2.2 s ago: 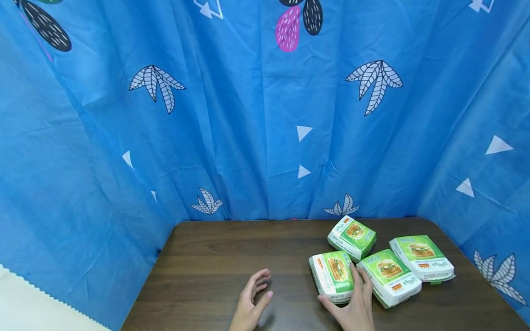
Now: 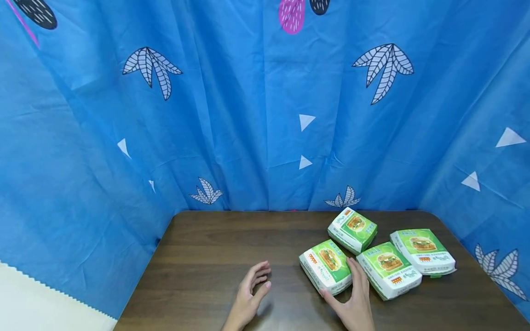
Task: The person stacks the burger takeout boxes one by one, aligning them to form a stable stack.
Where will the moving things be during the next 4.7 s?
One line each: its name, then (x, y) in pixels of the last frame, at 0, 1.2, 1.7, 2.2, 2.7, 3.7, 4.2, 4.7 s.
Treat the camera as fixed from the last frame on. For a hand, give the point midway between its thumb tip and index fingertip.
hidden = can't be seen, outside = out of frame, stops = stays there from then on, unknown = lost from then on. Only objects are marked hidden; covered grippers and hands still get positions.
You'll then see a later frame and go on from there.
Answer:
green and white burger box: (326, 268) (320, 269) (316, 269) (311, 271) (302, 279) stops
left hand: (267, 275) (267, 274) (267, 273) (267, 271) (272, 269) (289, 273) stops
right hand: (335, 275) (333, 277) (329, 279) (325, 280) (315, 286) (311, 283) (319, 278) (337, 277)

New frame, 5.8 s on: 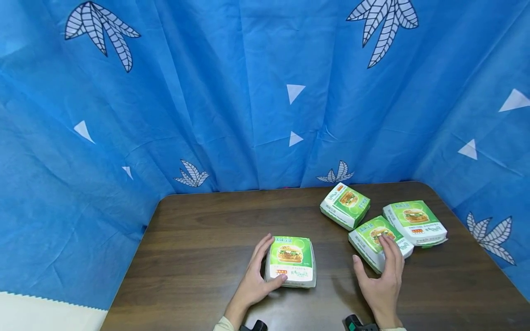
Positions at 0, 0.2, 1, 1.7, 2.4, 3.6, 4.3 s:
green and white burger box: (380, 244) (380, 244) (380, 244) (379, 243) (378, 243) (368, 242) (353, 245)
right hand: (371, 249) (374, 249) (385, 248) (388, 248) (390, 247) (382, 248) (366, 251)

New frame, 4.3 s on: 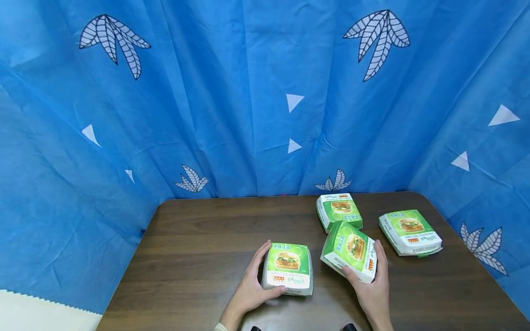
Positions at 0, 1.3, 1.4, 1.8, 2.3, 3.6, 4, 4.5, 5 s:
green and white burger box: (288, 268) (288, 270) (288, 270) (284, 270) (278, 270) (287, 295) stops
green and white burger box: (350, 252) (329, 257) (326, 258) (314, 260) (308, 261) (291, 264) (287, 261) stops
left hand: (278, 268) (276, 266) (277, 266) (277, 267) (277, 268) (268, 267) (267, 264) (265, 257) (269, 258)
right hand: (363, 258) (340, 264) (336, 265) (323, 265) (316, 263) (300, 265) (301, 264) (325, 255) (340, 242)

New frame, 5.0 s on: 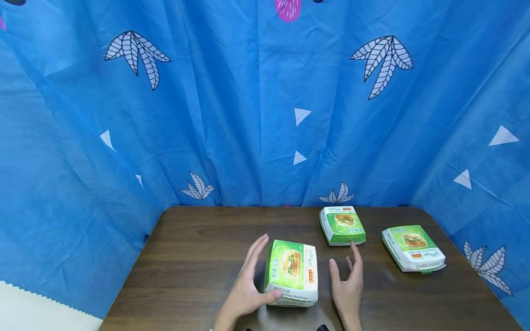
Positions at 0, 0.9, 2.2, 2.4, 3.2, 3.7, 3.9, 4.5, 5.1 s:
left hand: (274, 265) (278, 258) (286, 265) (287, 266) (289, 267) (286, 265) stops
right hand: (344, 253) (352, 238) (346, 235) stops

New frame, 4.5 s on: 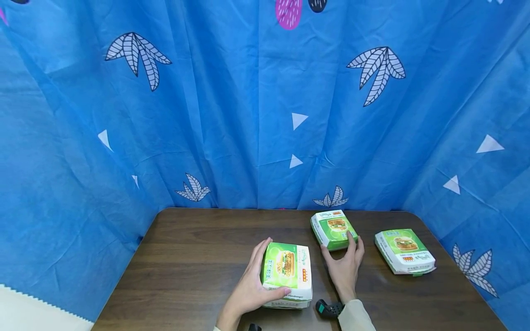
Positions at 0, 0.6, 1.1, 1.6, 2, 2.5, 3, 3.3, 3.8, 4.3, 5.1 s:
green and white burger box: (334, 230) (333, 230) (333, 229) (332, 229) (332, 229) (332, 235) (333, 238) (333, 240) (334, 241) (333, 244) (329, 251)

